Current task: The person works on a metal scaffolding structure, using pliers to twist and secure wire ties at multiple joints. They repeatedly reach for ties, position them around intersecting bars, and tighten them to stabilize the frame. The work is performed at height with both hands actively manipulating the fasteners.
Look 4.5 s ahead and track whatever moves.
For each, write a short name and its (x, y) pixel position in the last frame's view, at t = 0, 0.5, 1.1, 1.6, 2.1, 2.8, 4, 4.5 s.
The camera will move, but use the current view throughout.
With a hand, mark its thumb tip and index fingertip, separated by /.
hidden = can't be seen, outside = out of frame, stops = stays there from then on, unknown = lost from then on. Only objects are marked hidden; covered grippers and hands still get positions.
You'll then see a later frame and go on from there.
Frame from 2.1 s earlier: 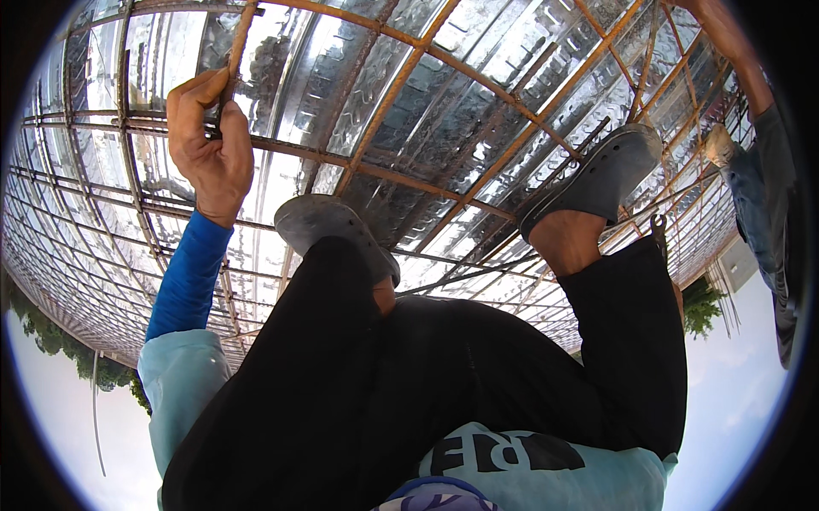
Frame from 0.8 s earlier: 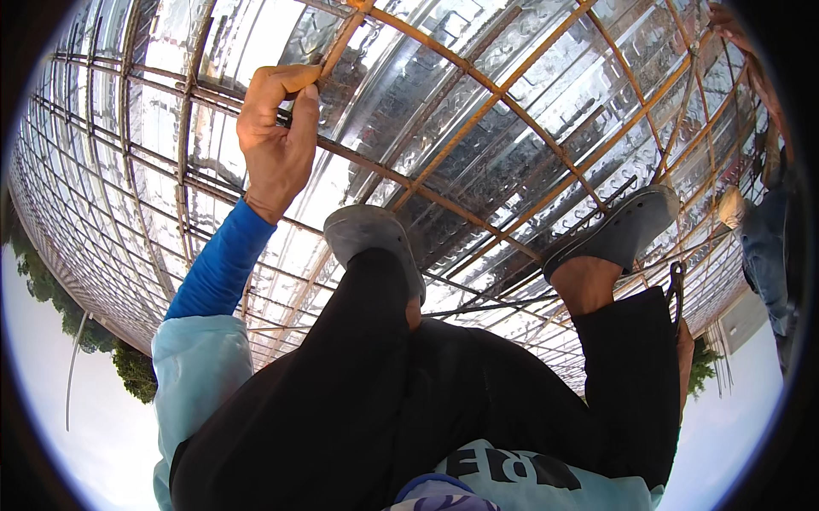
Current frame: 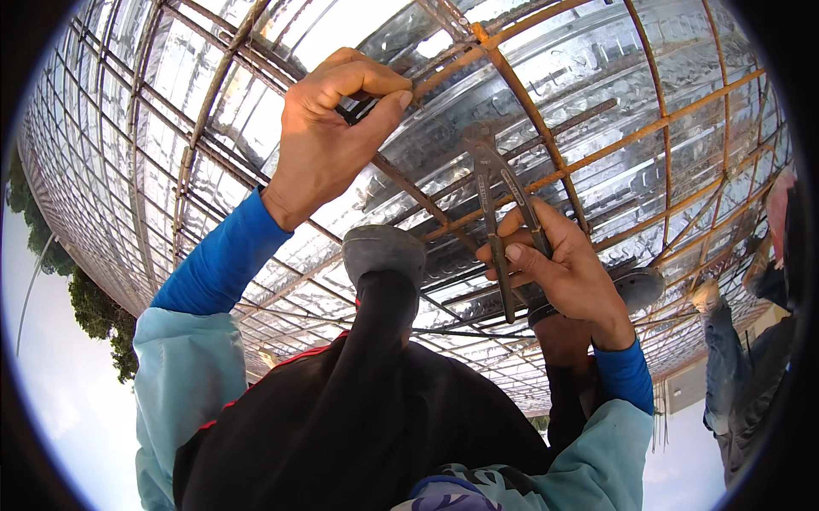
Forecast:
metal end-cutting pliers: (504, 207) (458, 210) (450, 207) (451, 195) (457, 196) (457, 206) (525, 146) (466, 189)
left hand: (404, 103)/(408, 96) (405, 103)/(408, 95) (403, 101)/(410, 93) (403, 103)/(408, 94) (402, 102)/(408, 90) (447, 186)/(427, 153) (482, 120)/(518, 168) (474, 131)/(497, 143)
right hand: (508, 249)/(503, 237) (479, 260)/(449, 224) (472, 268)/(429, 208) (469, 247)/(443, 217) (453, 240)/(460, 228) (454, 253)/(443, 246) (547, 182)/(582, 226) (499, 218)/(492, 279)

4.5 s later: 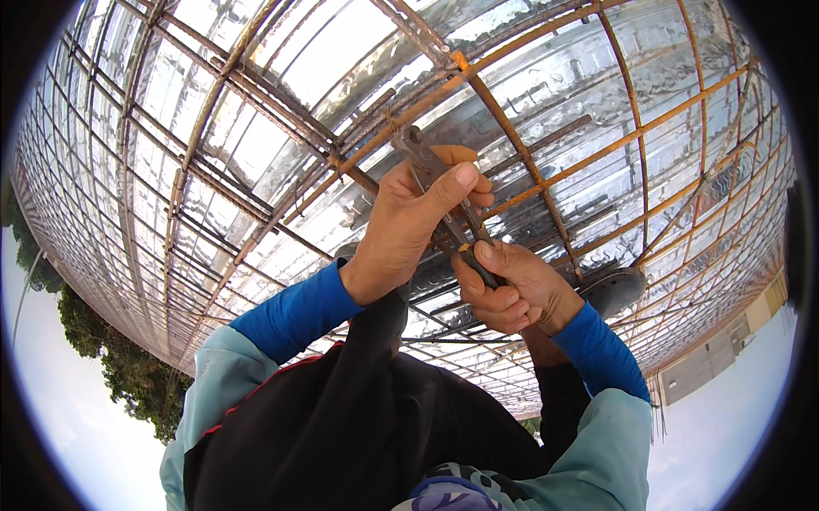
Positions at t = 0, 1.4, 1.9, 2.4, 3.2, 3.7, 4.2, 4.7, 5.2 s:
metal end-cutting pliers: (448, 208) (482, 199) (496, 185) (450, 216) (452, 207) (442, 215) (434, 208) (443, 234) (425, 222)
left hand: (453, 154)/(475, 162) (431, 148)/(476, 159) (443, 162)/(474, 177) (441, 135)/(473, 157) (445, 166)/(469, 165) (439, 157)/(457, 155) (455, 170)/(442, 187) (439, 210)/(440, 226) (343, 158)/(347, 147)
right hand: (480, 233)/(475, 291) (496, 247)/(494, 273) (522, 225)/(530, 256) (460, 267)/(458, 291) (463, 255)/(479, 265) (442, 258)/(438, 281) (442, 257)/(422, 253) (432, 287)/(418, 279) (414, 260)/(392, 271)

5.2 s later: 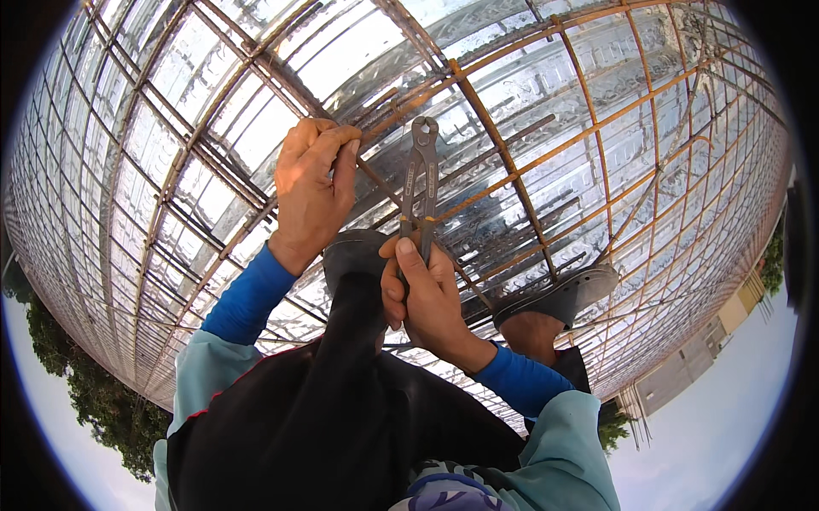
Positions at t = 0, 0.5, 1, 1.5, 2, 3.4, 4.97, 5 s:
metal end-cutting pliers: (418, 204) (453, 217) (399, 189) (547, 250) (618, 258) hidden (619, 127) (617, 124)
left hand: (349, 144)/(354, 134) (346, 147)/(353, 132) (337, 153)/(338, 134) (375, 142)/(370, 137) (367, 134)/(355, 129) (389, 279)/(375, 251) (573, 203)/(546, 182) (574, 203)/(549, 183)
right hand: (409, 238)/(386, 252) (418, 245)/(389, 267) (388, 241)/(378, 258) (562, 282)/(565, 264) (613, 295)/(621, 285) (521, 254)/(515, 232) (601, 160)/(621, 151) (598, 160)/(619, 150)

